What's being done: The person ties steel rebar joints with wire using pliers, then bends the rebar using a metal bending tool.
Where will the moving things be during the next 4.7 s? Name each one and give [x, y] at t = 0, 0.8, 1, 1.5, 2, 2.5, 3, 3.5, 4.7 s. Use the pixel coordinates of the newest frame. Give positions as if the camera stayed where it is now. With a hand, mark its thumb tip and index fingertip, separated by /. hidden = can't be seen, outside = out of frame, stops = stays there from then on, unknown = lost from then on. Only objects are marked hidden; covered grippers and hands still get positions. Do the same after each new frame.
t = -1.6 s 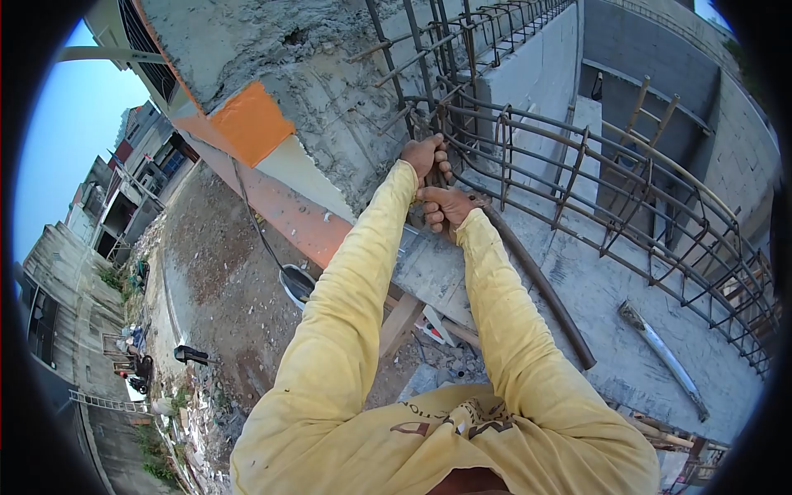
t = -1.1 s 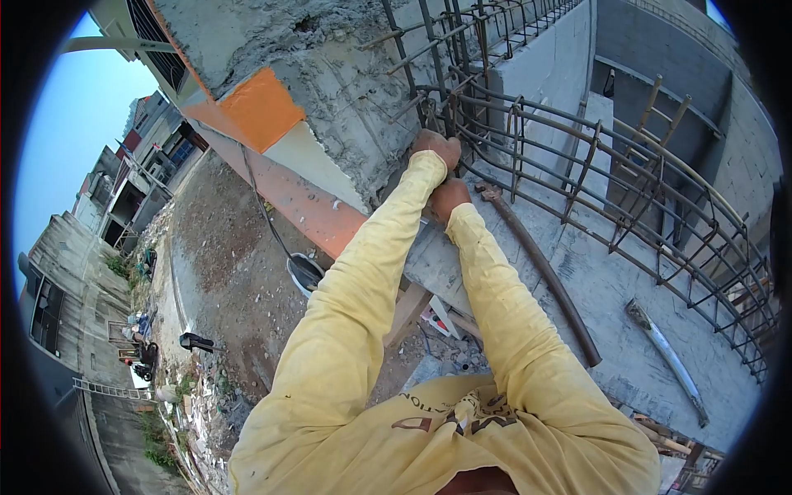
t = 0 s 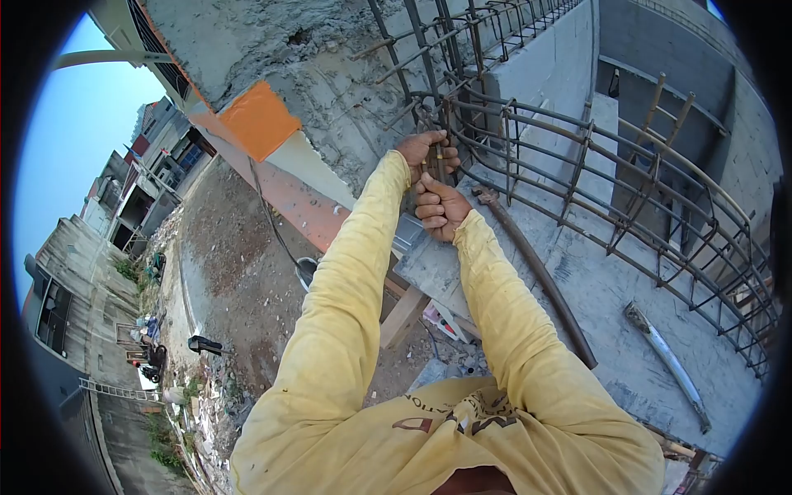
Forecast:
steel tying pliers: [436, 167] [430, 166] [429, 183] [432, 181] [438, 166] [441, 164] [443, 170] [434, 192] [437, 198]
left hand: [442, 132]/[447, 141] [445, 133]/[442, 149] [441, 152]/[431, 150] [436, 129]/[417, 139] [429, 127]/[423, 132] [443, 124]/[438, 137] [439, 126]/[432, 138] [440, 156]/[432, 151] [433, 174]/[424, 181]
right hand: [428, 175]/[421, 190] [423, 176]/[418, 189] [409, 192]/[407, 193] [436, 165]/[417, 184] [426, 176]/[423, 184] [427, 176]/[433, 169] [437, 178]/[440, 175] [410, 176]/[409, 183] [434, 197]/[423, 208]

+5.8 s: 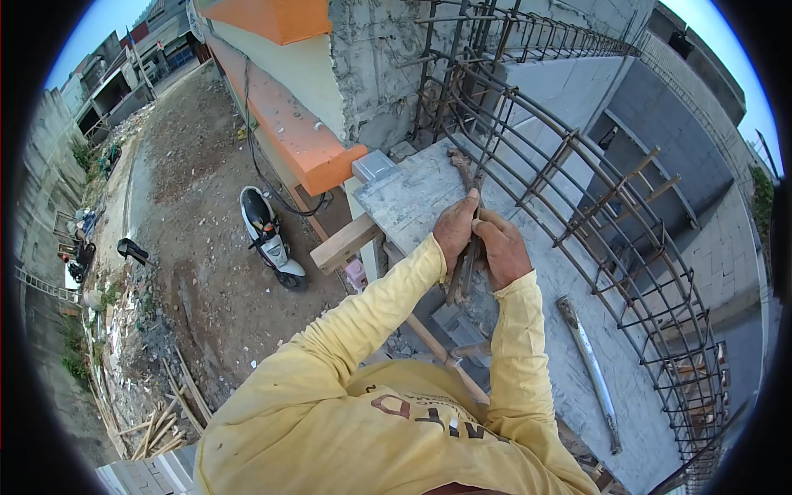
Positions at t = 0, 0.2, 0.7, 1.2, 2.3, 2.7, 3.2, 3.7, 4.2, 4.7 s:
steel tying pliers: [470, 235] [477, 242] [484, 259] [486, 253] [592, 177] [544, 206] [638, 203] [585, 239] [550, 222] [517, 220]
left hand: [471, 190]/[482, 205] [475, 200]/[488, 211] [485, 225]/[493, 232] [484, 224]/[492, 231] [429, 182]/[434, 183] [448, 191]/[425, 181] [440, 203]/[430, 191] [441, 207]/[434, 197] [450, 213]/[446, 209] [454, 216]/[449, 211]
right hand: [478, 225]/[465, 217] [487, 232]/[472, 228] [493, 251]/[490, 246] [494, 260]/[489, 249] [604, 188]/[600, 192] [549, 226]/[551, 210] [665, 257]/[655, 233] [608, 246]/[603, 234] [556, 225]/[562, 205] [530, 235]/[531, 217]

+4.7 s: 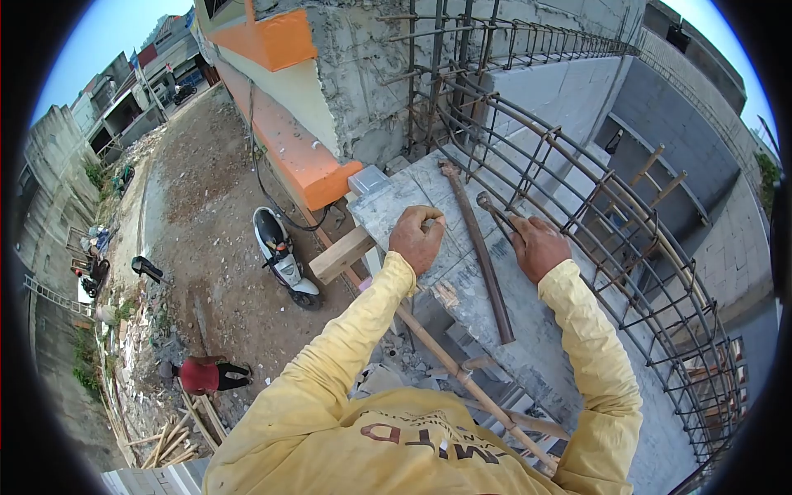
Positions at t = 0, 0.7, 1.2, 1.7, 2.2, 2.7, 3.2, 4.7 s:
steel tying pliers: [505, 223] [515, 238] stops
shiny silver metal pipe tool: [585, 354] [585, 354] [593, 369] [606, 358] [585, 285] [477, 201] [444, 175] [570, 333]
left hand: [439, 222]/[436, 218] [440, 223]/[438, 220] [438, 222]/[436, 217] [437, 220]/[434, 216] [455, 256]/[457, 253] [463, 287]/[476, 303] [426, 247]/[427, 265] [474, 303]/[493, 276]
right hand: [516, 236]/[516, 219] [581, 342]/[596, 324] [589, 383]/[607, 380] [603, 375]/[612, 377] [590, 287]/[563, 319] [462, 152]/[440, 187] [418, 130]/[405, 160] [562, 338]/[580, 325]

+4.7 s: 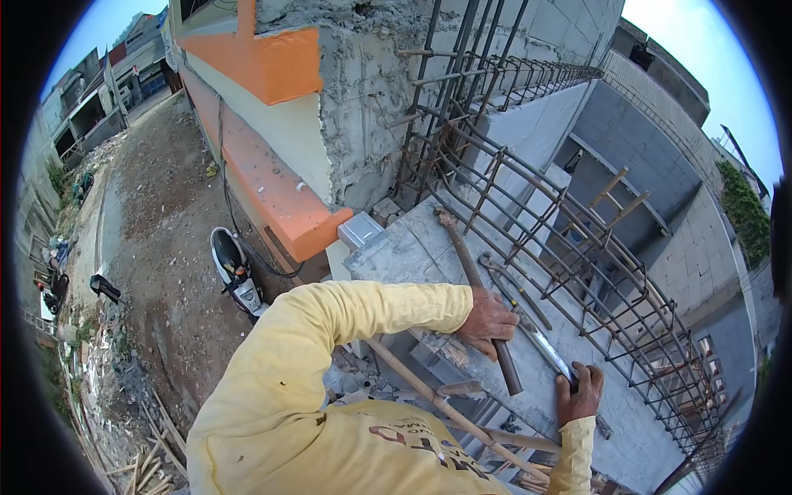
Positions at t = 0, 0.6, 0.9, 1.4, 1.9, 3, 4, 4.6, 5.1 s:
rusty brown rebar bending tool: [481, 297] [454, 293] [384, 237] [375, 175] [361, 134] [458, 8] [445, 14] [460, 21] [452, 24]
left hand: [486, 360]/[502, 334] [454, 357]/[463, 329] [401, 246]/[392, 249] [351, 132]/[357, 163] [229, 77]/[289, 117] outside outside/[450, 5] outside unknown

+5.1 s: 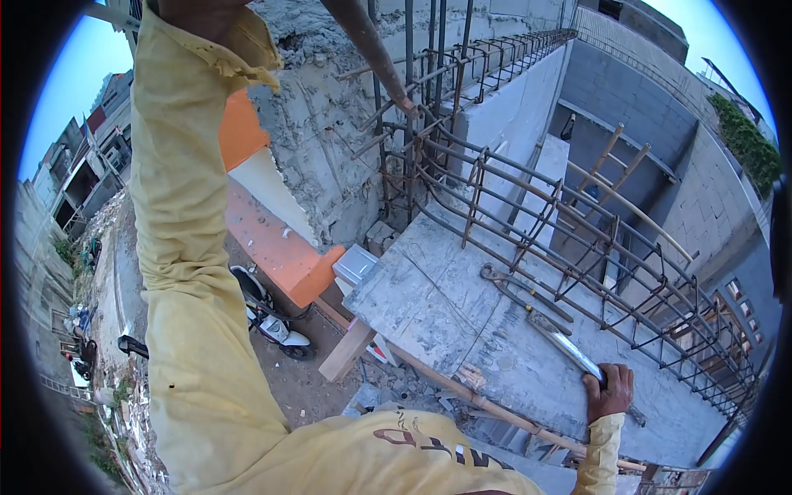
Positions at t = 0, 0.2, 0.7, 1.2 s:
rusty brown rebar bending tool: [366, 40] [311, 40] [285, 159] [292, 196]

